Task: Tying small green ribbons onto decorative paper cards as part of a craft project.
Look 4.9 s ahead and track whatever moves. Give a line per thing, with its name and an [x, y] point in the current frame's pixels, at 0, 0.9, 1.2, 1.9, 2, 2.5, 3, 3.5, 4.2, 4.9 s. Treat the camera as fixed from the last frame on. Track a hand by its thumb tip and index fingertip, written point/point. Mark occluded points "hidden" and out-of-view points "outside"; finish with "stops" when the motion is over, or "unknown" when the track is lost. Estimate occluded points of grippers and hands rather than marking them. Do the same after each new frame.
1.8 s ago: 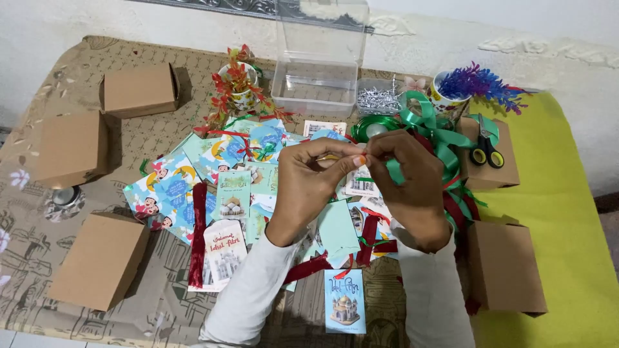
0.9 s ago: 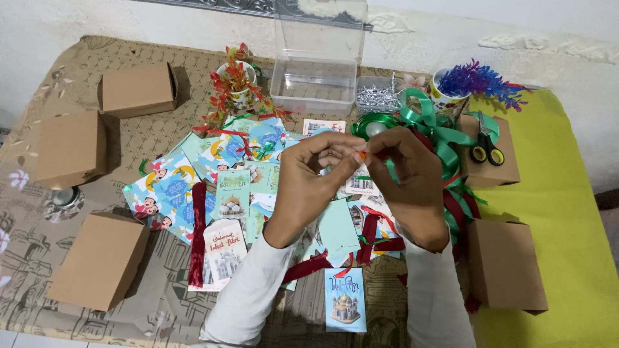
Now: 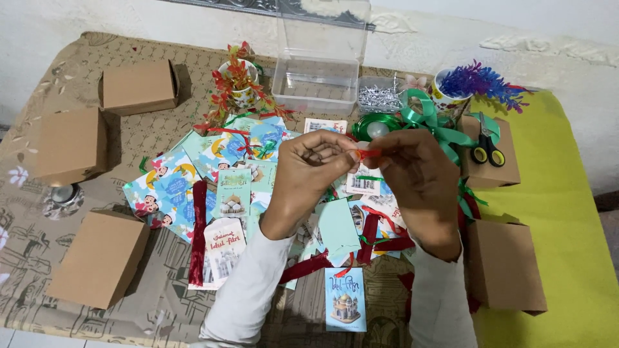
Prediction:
right hand: [377, 155]/[373, 143] [366, 153]/[361, 151] [370, 158]/[373, 153] [376, 155]/[390, 157] [374, 155]/[385, 158] [379, 154]/[373, 156] [383, 152]/[371, 156] [387, 156]/[373, 160] [363, 165]/[376, 139] [378, 155]/[401, 140]

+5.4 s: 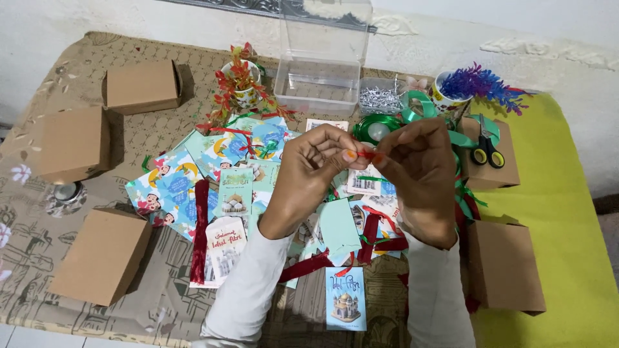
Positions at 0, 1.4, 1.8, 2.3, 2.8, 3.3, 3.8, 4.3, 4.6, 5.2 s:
left hand: [354, 152]/[356, 151] [355, 156]/[361, 151] [352, 153]/[358, 142] [364, 166]/[364, 141] [363, 173]/[364, 142] [363, 172]/[366, 144] [358, 160]/[354, 136] [364, 168]/[358, 137] [362, 164]/[355, 138] [363, 169]/[354, 156]
right hand: [379, 153]/[407, 140] [360, 172]/[365, 162] [366, 161]/[366, 157] [368, 161]/[369, 157] [367, 164]/[368, 164] [378, 159]/[373, 159] [360, 165]/[364, 165] [364, 165]/[365, 169] [363, 166]/[365, 170] [363, 164]/[369, 148]

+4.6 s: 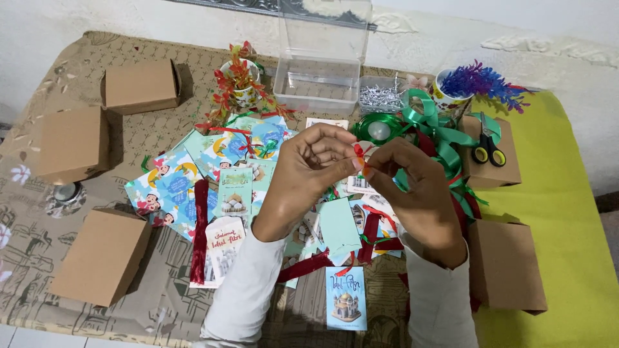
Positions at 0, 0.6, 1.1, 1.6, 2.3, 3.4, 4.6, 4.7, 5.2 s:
small thin red ribbon: [360, 154] [365, 159] [370, 159] [367, 170] [366, 158] [368, 160] [364, 151] stops
left hand: [362, 164]/[355, 138] [363, 169]/[354, 156] [363, 170]/[361, 156] [361, 177]/[366, 138] [361, 168]/[360, 142] [366, 171]/[366, 147] [363, 159]/[357, 136] stops
right hand: [363, 166]/[365, 170] [363, 164]/[369, 148] [370, 158]/[372, 160] [370, 162]/[371, 168] [370, 159]/[367, 154] [372, 165]/[370, 156] [365, 167]/[385, 140] stops

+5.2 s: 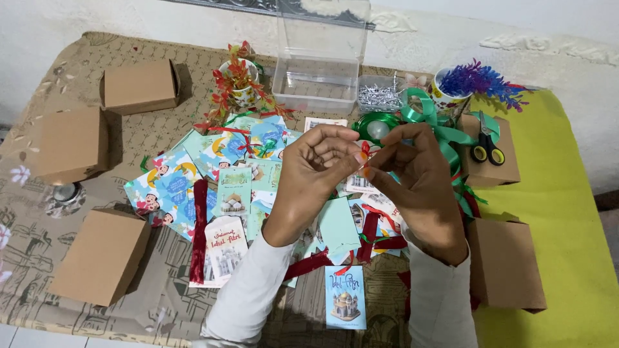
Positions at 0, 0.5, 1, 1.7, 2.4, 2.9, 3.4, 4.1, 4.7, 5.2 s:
small thin red ribbon: [366, 150] [367, 161] [367, 170] [365, 148] [361, 148] [364, 161] [357, 151] [248, 137] [258, 136] [257, 136]
left hand: [363, 158]/[358, 135] [364, 168]/[365, 141] [364, 174]/[371, 143] [364, 164]/[361, 128] [357, 157]/[355, 127] [359, 166]/[367, 138] [362, 161]/[360, 134] [253, 140]/[255, 135] [254, 138]/[256, 133] [242, 123]/[244, 121]
right hand: [364, 171]/[384, 141] [364, 166]/[377, 154] [371, 161]/[371, 166] [371, 151]/[373, 154] [364, 158]/[368, 155] [371, 170]/[368, 169] [366, 168]/[370, 157] [378, 169]/[381, 153] [367, 173]/[363, 162] [342, 182]/[343, 171]

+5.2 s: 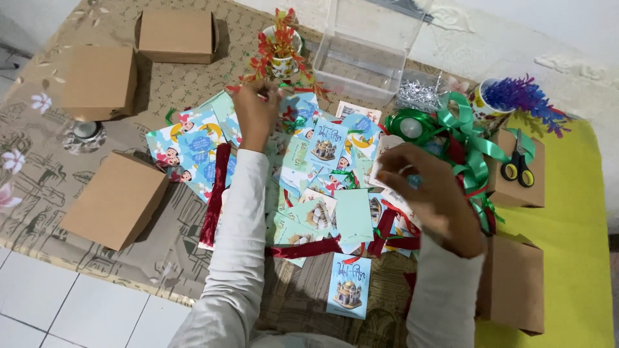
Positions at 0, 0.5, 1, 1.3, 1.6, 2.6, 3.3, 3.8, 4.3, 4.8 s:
wide dark red ribbon strip: [305, 249] [285, 257] [361, 176] [385, 158] [409, 166] [401, 140] [418, 113] [395, 122] [403, 115] [401, 120]
left hand: [276, 92]/[279, 91] [316, 81]/[319, 86] [382, 146]/[388, 150] [405, 164]/[405, 156] [391, 150]/[389, 163] [395, 133]/[414, 130] [379, 110]/[391, 108] [396, 109]/[403, 108] [393, 116]/[408, 103] [395, 131]/[402, 122]
right hand: [377, 173]/[378, 161] [309, 247]/[301, 252] [358, 194]/[360, 186] [394, 168]/[393, 172] [405, 180]/[408, 158] [405, 158]/[402, 158] [453, 124]/[440, 130] [422, 127]/[420, 123] [416, 125]/[411, 116] [414, 122]/[422, 120]

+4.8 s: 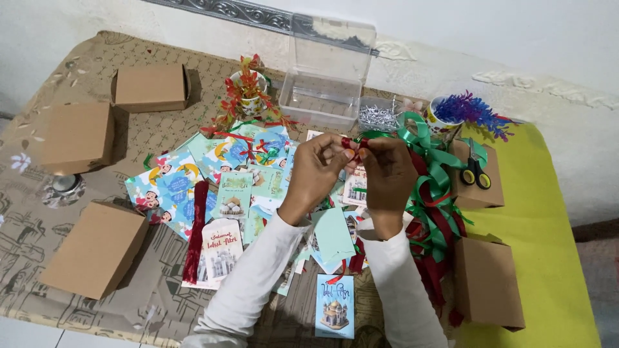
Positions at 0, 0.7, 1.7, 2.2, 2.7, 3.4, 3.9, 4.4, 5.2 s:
wide dark red ribbon strip: [353, 144] [349, 151] [357, 148] [358, 147] [352, 150] [357, 155] [357, 159] [358, 163] [354, 158]
left hand: [350, 154]/[355, 145] [344, 152]/[348, 157] [356, 153]/[351, 146] [355, 153]/[357, 143] [347, 152]/[354, 142] [359, 160]/[364, 152] [354, 156]/[357, 151] [351, 163]/[355, 156] [361, 160]/[365, 151]
right hand: [364, 145]/[371, 142] [359, 146]/[358, 145] [366, 145]/[366, 141] [367, 144]/[367, 143] [360, 149]/[353, 147] [359, 156]/[369, 140] [359, 158]/[362, 152] [359, 164]/[357, 164] [367, 157]/[366, 155]

